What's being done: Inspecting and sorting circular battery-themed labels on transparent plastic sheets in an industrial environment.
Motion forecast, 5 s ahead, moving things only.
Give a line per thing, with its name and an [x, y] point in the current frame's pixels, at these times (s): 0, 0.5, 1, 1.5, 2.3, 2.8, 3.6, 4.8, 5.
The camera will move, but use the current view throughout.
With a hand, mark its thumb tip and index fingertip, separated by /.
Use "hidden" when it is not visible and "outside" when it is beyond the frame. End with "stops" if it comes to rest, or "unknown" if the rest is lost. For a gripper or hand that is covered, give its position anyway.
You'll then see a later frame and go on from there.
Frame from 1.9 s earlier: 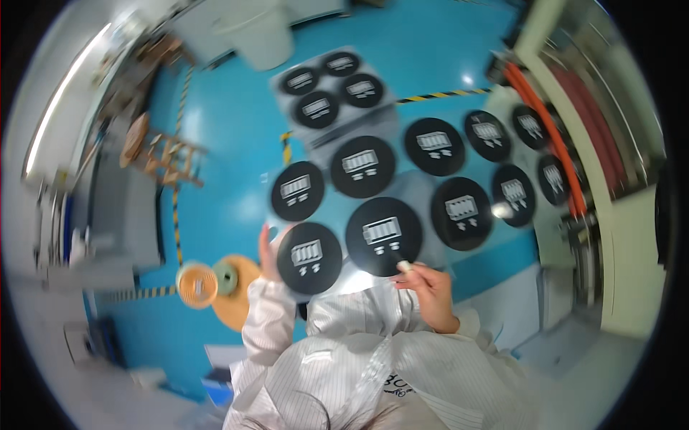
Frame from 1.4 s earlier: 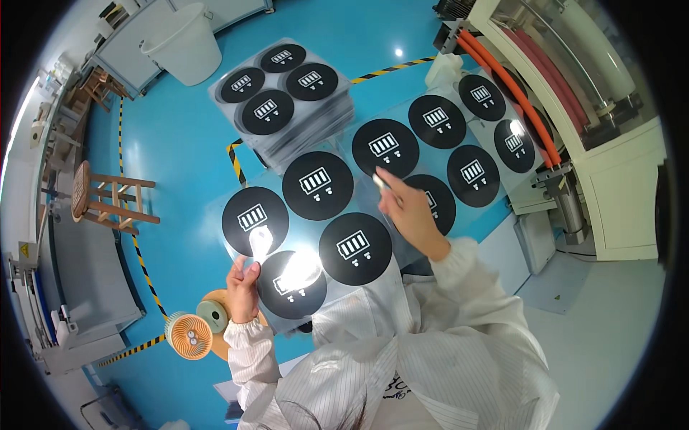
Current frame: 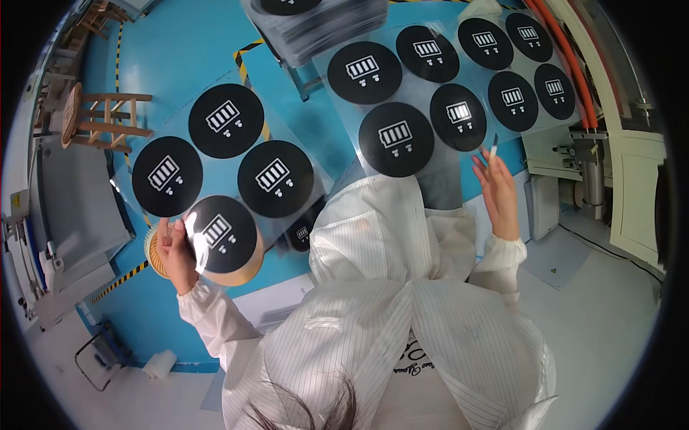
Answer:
small white-handled knife: [493, 150] [438, 145] [404, 183] [405, 54] [465, 197] [465, 124] [474, 69] [488, 164] [477, 126]
clear sheet with four black battery labels: [221, 177] [288, 193] hidden hidden hidden hidden hidden hidden hidden
clear sheet with four black battery labels: [411, 95] [380, 100] [358, 121] [342, 136] [278, 150] [273, 140] [384, 114] [292, 143] [248, 142]
clear sheet with four black battery labels: [520, 69] [520, 69] [520, 69] [520, 69] [520, 69] [476, 62] [425, 85] hidden hidden
clear sheet with four black battery labels: hidden [574, 54] [574, 54] [574, 54] [574, 54] [574, 54] [574, 54] [574, 54] [553, 60]
left hand: [179, 220]/[174, 207] [292, 205]/[286, 198] [302, 136]/[310, 127] [292, 154]/[291, 155] [228, 175]/[230, 167] [229, 164]/[236, 152] [343, 127]/[339, 117] [242, 153]/[242, 153] [206, 167]/[214, 155]
right hand: [493, 159]/[482, 152] [441, 154]/[428, 147] [423, 186]/[412, 186] [410, 65]/[406, 53] [474, 198]/[463, 197] [478, 139]/[463, 130] [477, 83]/[475, 70] [493, 173]/[485, 169] [485, 138]/[475, 132]

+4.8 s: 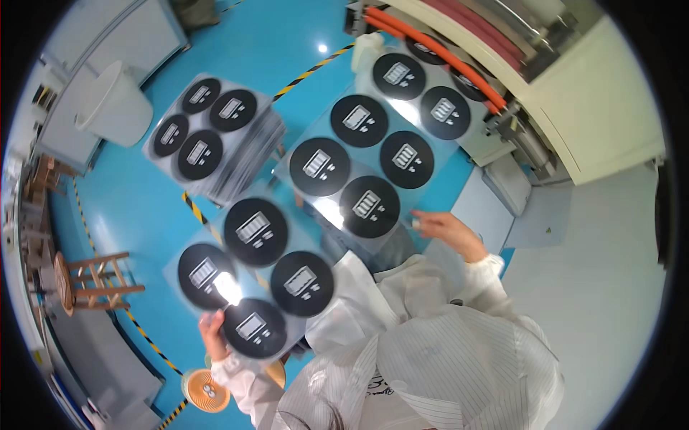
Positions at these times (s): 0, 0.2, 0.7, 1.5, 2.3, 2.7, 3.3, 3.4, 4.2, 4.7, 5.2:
small white-handled knife: [415, 223] [388, 197] [383, 225] [336, 120] [372, 216] [405, 197] [392, 227] [393, 241] [332, 108] [431, 217] [439, 160]
clear sheet with four black battery labels: [254, 278] [222, 293] [327, 195] [323, 210] [289, 247] [263, 264] [351, 170] [346, 172] [328, 194] [298, 226] [313, 211]
clear sheet with four black battery labels: [363, 162] [360, 165] [339, 179] [322, 206] hidden hidden hidden hidden hidden hidden hidden
clear sheet with four black battery labels: [435, 78] [435, 78] [435, 78] [435, 78] [435, 78] [391, 136] [388, 141] [367, 153] [331, 164] hidden hidden
clear sheet with four black battery labels: hidden hidden hidden [452, 55] [452, 55] [452, 55] [452, 55] [452, 55] [452, 55] [452, 55] [421, 107]
left hand: [218, 311]/[219, 309] [199, 332]/[200, 318] [267, 238]/[285, 226] [287, 256]/[279, 240] [253, 292]/[248, 275] [233, 306]/[236, 290] [313, 213]/[318, 207] [314, 213]/[316, 205] [296, 245]/[290, 230] [266, 276]/[256, 258] [285, 263]/[283, 245]
right hand: [421, 230]/[415, 227] [399, 205]/[390, 202] [402, 230]/[391, 230] [344, 126]/[337, 118] [384, 220]/[380, 220] [417, 197]/[409, 197] [409, 225]/[398, 230] [409, 226]/[401, 231] [340, 113]/[333, 109] [439, 205]/[437, 210] [452, 169]/[440, 170]

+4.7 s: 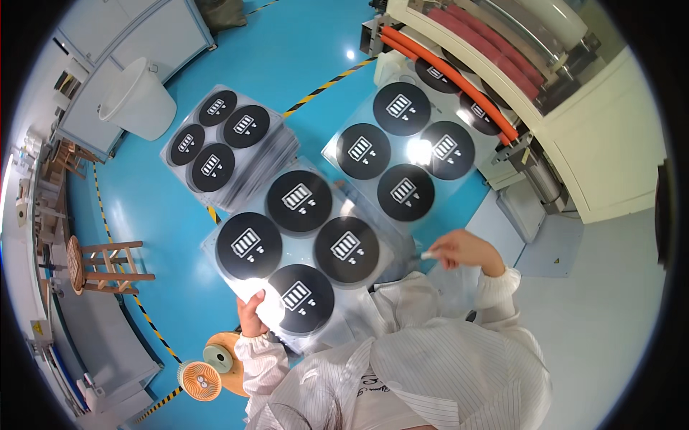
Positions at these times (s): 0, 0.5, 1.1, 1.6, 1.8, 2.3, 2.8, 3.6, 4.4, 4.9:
small white-handled knife: [425, 255] [437, 202] [432, 175] [371, 115] [363, 118] [455, 243] [454, 179] [438, 185] [384, 106] [368, 121]
clear sheet with four black battery labels: [298, 248] [313, 235] [368, 182] [356, 195] [351, 203] [314, 219] [218, 123] [220, 132] stops
clear sheet with four black battery labels: [405, 149] [421, 158] [378, 175] [358, 186] [355, 196] [321, 218] [219, 122] hidden hidden hidden
clear sheet with four black battery labels: [465, 88] [465, 88] [465, 88] [465, 88] [465, 88] [465, 88] [437, 135] [468, 104] [377, 170] [364, 192]
left hand: [262, 292]/[255, 274] [281, 282]/[281, 265] [337, 227]/[336, 213] [322, 244]/[316, 223] [315, 253]/[308, 231] [277, 268]/[275, 246] [187, 156]/[195, 151] [290, 172]/[295, 162] [341, 226]/[336, 207] [323, 245]/[319, 225]
right hand: [435, 245]/[433, 248] [449, 213]/[437, 212] [433, 181]/[427, 178] [379, 121]/[374, 114] [371, 123]/[365, 119] [466, 242]/[462, 245] [463, 190]/[456, 186] [454, 194]/[443, 197] [391, 114]/[386, 106] [371, 124]/[366, 121]

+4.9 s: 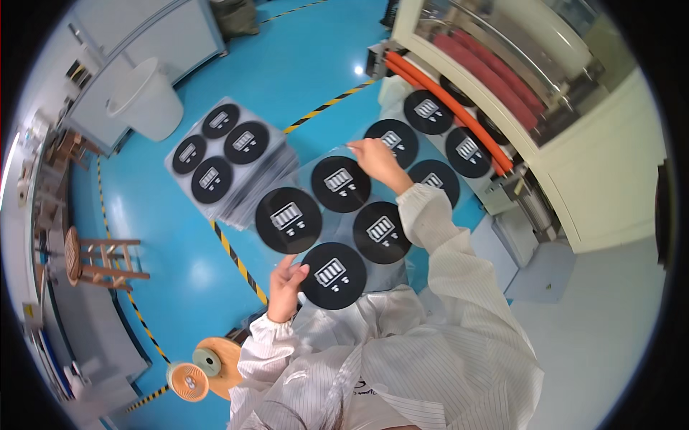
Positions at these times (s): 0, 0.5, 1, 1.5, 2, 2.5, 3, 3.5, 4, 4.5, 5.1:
small white-handled knife: [351, 147] [438, 247] [456, 206] [433, 219] [436, 247] [384, 172] [343, 155] [354, 193] [428, 228] [446, 250] [420, 167]
clear sheet with four black battery labels: [337, 227] [308, 240] [259, 343] [273, 346] [264, 357] hidden hidden hidden hidden hidden hidden
clear sheet with four black battery labels: [430, 147] [430, 147] [383, 216] [341, 236] [320, 286] [316, 240] [310, 240] [300, 257] [289, 257] [336, 215] [361, 204]
clear sheet with four black battery labels: hidden [463, 107] [463, 107] [463, 107] [463, 107] [463, 107] [463, 107] [463, 107] [396, 167] [381, 172] [362, 203]
left hand: [306, 268]/[303, 249] [268, 285]/[259, 266] [269, 341]/[264, 333] [295, 336]/[284, 339] [322, 247]/[342, 231] [316, 254]/[319, 246] [302, 265]/[305, 256] [282, 281]/[284, 268] [257, 284]/[260, 269] [287, 231]/[294, 227] [330, 239]/[329, 224]
right hand: [353, 150]/[349, 147] [447, 245]/[441, 247] [460, 217]/[453, 209] [442, 232]/[437, 220] [440, 258]/[433, 248] [390, 180]/[387, 169] [350, 160]/[346, 152] [359, 196]/[359, 200] [436, 232]/[429, 229] [457, 249]/[444, 248] [424, 175]/[420, 167]

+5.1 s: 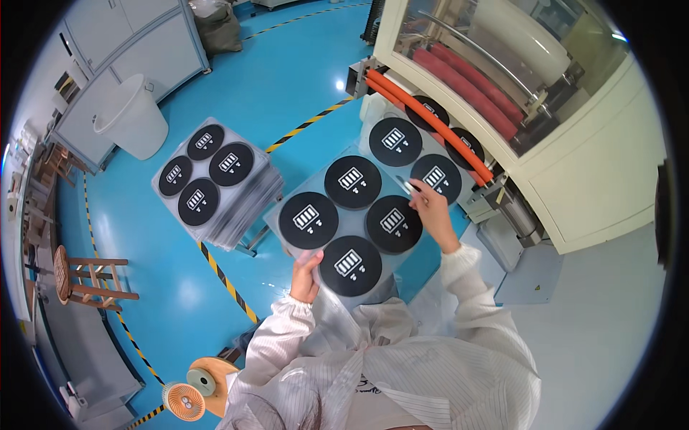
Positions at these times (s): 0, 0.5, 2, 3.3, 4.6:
small white-handled knife: [408, 185] [345, 160] [426, 252] [357, 158] [422, 228]
clear sheet with four black battery labels: [351, 223] [335, 234] [353, 223] [339, 232] [202, 171]
clear sheet with four black battery labels: [351, 220] [322, 230] hidden hidden hidden
clear sheet with four black battery labels: [431, 144] [431, 144] [393, 185] [338, 229] hidden
clear sheet with four black battery labels: hidden hidden [437, 139] [437, 139] [418, 169]
left hand: [320, 255]/[319, 242] [301, 270]/[300, 256] [318, 239]/[328, 233] [309, 274]/[303, 255] [202, 195]/[178, 183]
right hand: [412, 193]/[408, 185] [352, 166]/[348, 158] [438, 253]/[425, 253] [363, 161]/[360, 159] [433, 231]/[422, 232]

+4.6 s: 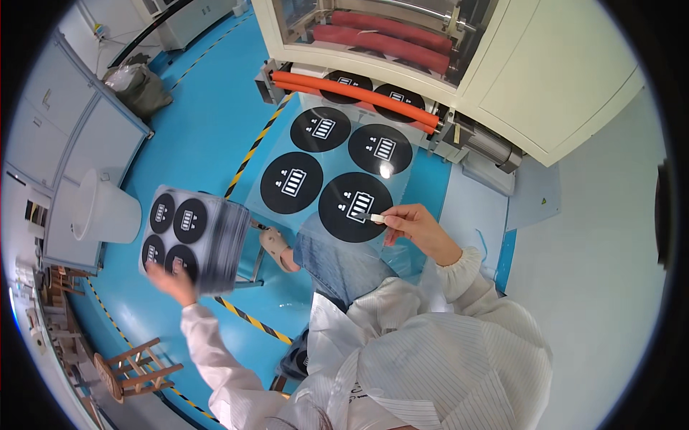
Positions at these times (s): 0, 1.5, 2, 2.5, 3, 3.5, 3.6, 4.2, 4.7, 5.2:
small white-handled knife: [375, 218] [348, 344] [267, 337] [198, 275] [294, 292] [263, 240] [258, 245] [252, 265] [370, 310] [363, 214]
clear sheet with four black battery labels: [337, 166] [301, 273] [281, 310] [281, 317] [285, 296] [270, 325] [267, 330] [259, 340] [258, 320] [288, 269]
clear sheet with four black battery labels: [377, 95] [377, 95] [377, 95] [377, 95] [377, 95] [377, 95] [377, 95] [377, 95] [377, 95] [323, 232]
left hand: [178, 261]/[154, 261] [364, 288]/[358, 284] [337, 327]/[339, 311] [333, 342]/[323, 330] [277, 315]/[289, 305] [267, 346]/[262, 331] [264, 350]/[259, 335] [252, 365]/[247, 351] [252, 345]/[250, 336] [278, 297]/[276, 285]
right hand: [387, 217]/[377, 222] [352, 329]/[341, 341] [271, 327]/[261, 336] [205, 270]/[198, 268] [301, 293]/[295, 288] [272, 246]/[266, 237] [266, 249]/[260, 242] [261, 269]/[257, 265] [384, 313]/[372, 309] [371, 221]/[361, 210]

